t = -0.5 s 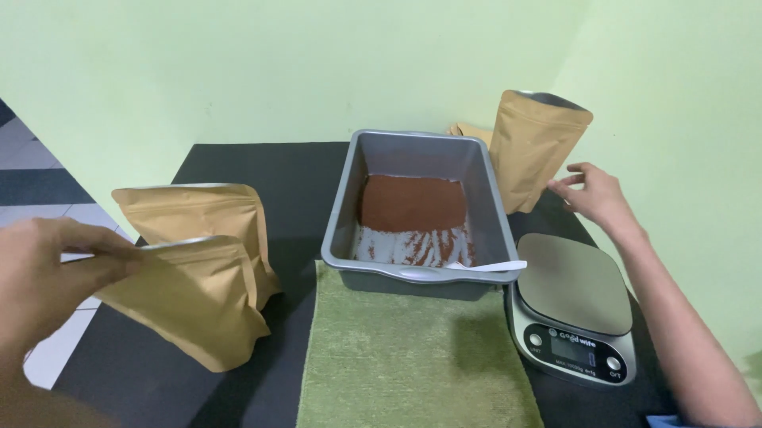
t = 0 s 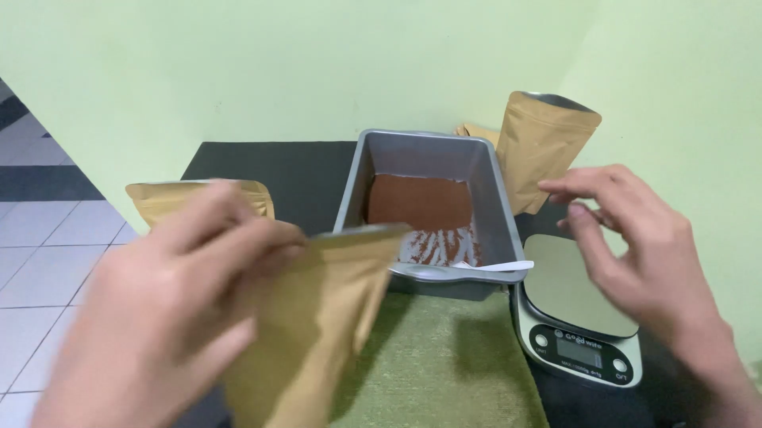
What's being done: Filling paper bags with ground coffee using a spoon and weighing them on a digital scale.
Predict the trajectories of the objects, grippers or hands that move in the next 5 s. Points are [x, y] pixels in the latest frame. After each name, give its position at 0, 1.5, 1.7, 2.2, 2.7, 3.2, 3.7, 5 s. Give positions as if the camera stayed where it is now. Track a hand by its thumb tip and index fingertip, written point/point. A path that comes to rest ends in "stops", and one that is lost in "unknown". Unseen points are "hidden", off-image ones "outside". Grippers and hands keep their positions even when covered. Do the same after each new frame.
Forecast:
brown kraft paper pouch: [307, 327] [459, 348] [461, 352] [454, 336] [485, 334] [517, 151] [543, 155] [514, 121]
left hand: [247, 283]/[292, 244] [459, 303]/[462, 320] [453, 302]/[439, 334] [451, 272]/[448, 297] [425, 300]/[480, 179] [573, 187]/[514, 104] [473, 157]/[397, 74] [348, 203]/[356, 207]
right hand: [572, 208]/[545, 188] [532, 313]/[492, 313] [535, 306]/[491, 315] [496, 318]/[471, 331] [534, 279]/[530, 290] [607, 155]/[583, 117] [630, 154]/[627, 161] [526, 100]/[542, 74]

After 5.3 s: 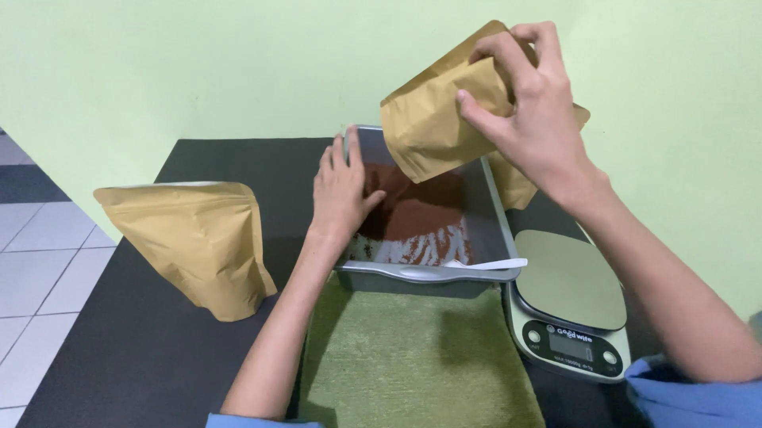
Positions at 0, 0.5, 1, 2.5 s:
brown kraft paper pouch: [450, 109] [455, 105] [450, 98] [398, 112]
left hand: [383, 195]/[350, 128] [456, 168]/[417, 72] [447, 151]/[420, 113] [434, 141]/[381, 124]
right hand: [462, 91]/[479, 61] [447, 93]/[458, 38] [452, 95]/[479, 18] [501, 73]/[518, 27]

